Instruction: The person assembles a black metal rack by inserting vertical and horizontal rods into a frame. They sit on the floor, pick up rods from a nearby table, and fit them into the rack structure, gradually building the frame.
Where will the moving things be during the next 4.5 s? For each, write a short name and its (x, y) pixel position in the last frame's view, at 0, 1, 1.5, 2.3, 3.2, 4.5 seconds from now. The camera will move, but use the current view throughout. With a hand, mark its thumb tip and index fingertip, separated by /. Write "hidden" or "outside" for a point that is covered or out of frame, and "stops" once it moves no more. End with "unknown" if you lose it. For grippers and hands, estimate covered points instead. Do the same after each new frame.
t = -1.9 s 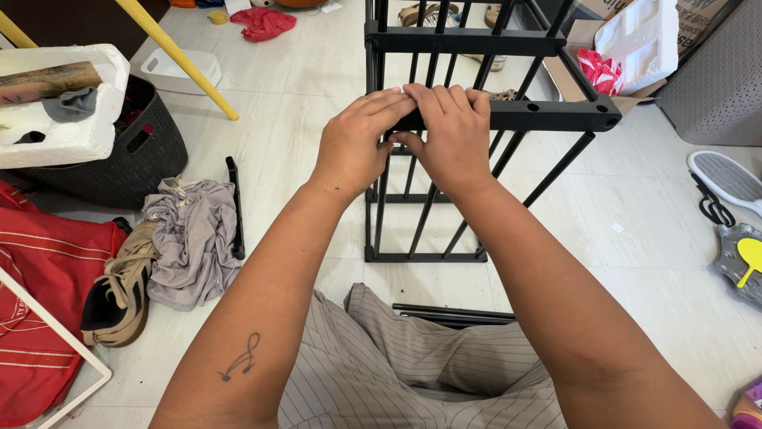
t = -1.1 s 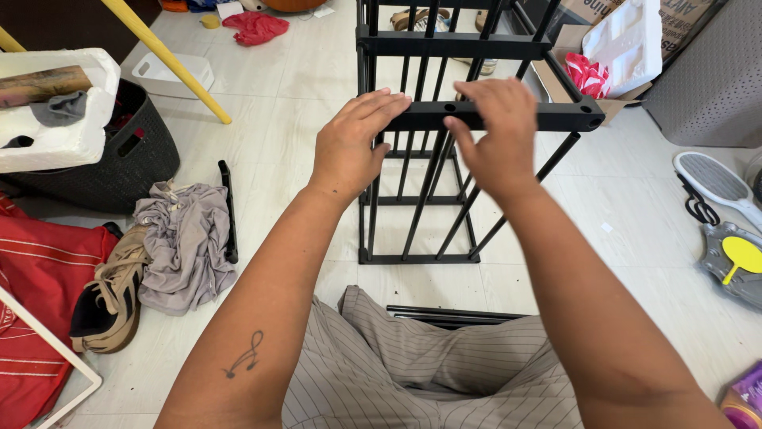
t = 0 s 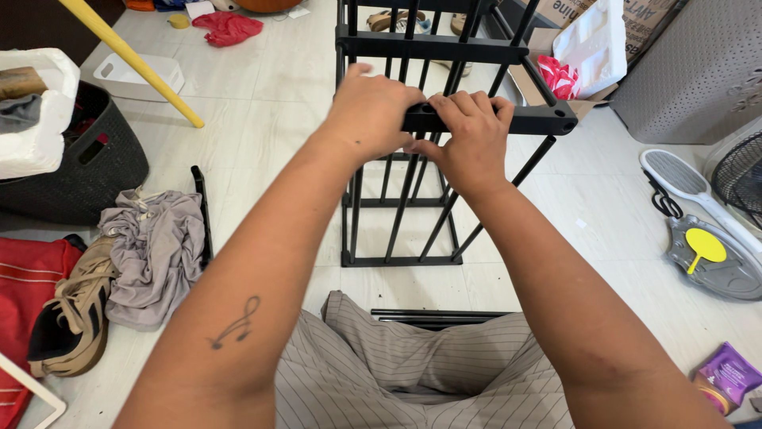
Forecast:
left hand: (407, 148)/(415, 111) (416, 142)/(408, 118) (400, 145)/(407, 119) (394, 139)/(414, 120) (420, 141)/(410, 117) (476, 135)/(497, 107)
right hand: (411, 149)/(431, 104) (426, 151)/(422, 140) (412, 133)/(402, 154) (384, 153)/(408, 156) (391, 145)/(396, 154) (472, 149)/(453, 152)

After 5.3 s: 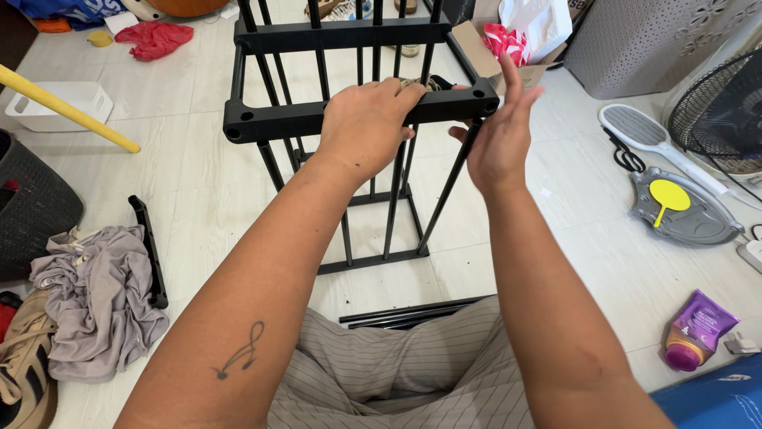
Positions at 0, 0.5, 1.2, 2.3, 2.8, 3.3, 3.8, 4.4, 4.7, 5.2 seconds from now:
black metal rack frame: (361, 116) (362, 116) (359, 122) (368, 117) (369, 119) (353, 125) (351, 128) (351, 126) stops
left hand: (411, 128)/(419, 89) (410, 132)/(419, 95) (410, 135)/(419, 98) outside/(309, 2) (331, 59)/(320, 22) (266, 169)/(243, 100) (263, 164)/(250, 110) (260, 157)/(249, 112) (262, 155)/(245, 110) (265, 172)/(236, 110)
right hand: (539, 92)/(500, 60) (530, 78)/(473, 89) (491, 18)/(502, 4) (403, 76)/(411, 43) (323, 70)/(332, 78) (316, 170)/(340, 136) (322, 172)/(345, 137) (323, 168)/(345, 134) (322, 166)/(343, 132) (240, 156)/(260, 129)

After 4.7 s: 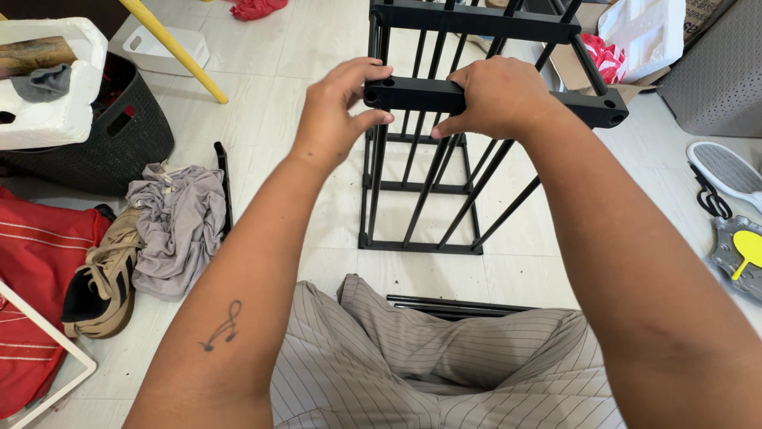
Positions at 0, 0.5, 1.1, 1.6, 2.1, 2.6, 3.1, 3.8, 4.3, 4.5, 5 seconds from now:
left hand: (392, 118)/(391, 73) (388, 135)/(382, 72) (390, 142)/(386, 73) (390, 132)/(387, 72) (392, 119)/(362, 77) (392, 113)/(375, 95) (395, 114)/(365, 82) (396, 127)/(381, 80) (399, 128)/(383, 81) (400, 128)/(384, 80) (405, 118)/(383, 64)
right hand: (439, 140)/(464, 111) (374, 115)/(395, 94) (387, 118)/(400, 85) (389, 122)/(394, 89) (396, 126)/(391, 74) (399, 121)/(400, 88) (404, 121)/(401, 94) outside/(438, 3) (376, 21)/(397, 25) (393, 17)/(411, 32) (416, 26)/(444, 39)

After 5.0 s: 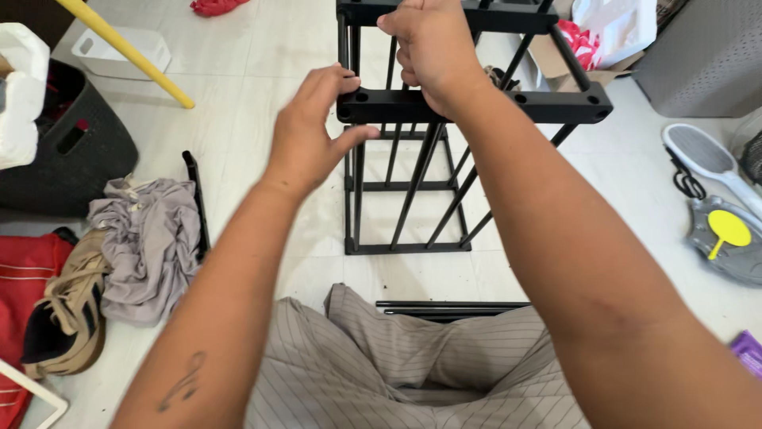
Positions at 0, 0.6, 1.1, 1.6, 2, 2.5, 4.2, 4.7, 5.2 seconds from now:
bunch of black metal rods: (455, 311) (455, 311) (455, 311) (455, 311) (455, 311) (455, 311) (455, 311) (477, 299) (488, 258)
left hand: (381, 120)/(353, 62) (399, 16)/outside (403, 36)/outside (484, 3)/outside outside/(478, 38) outside/(469, 8) unknown
right hand: (387, 17)/(419, 31) outside/(437, 35) outside/(574, 30) outside/(560, 40) outside/(558, 41) unknown

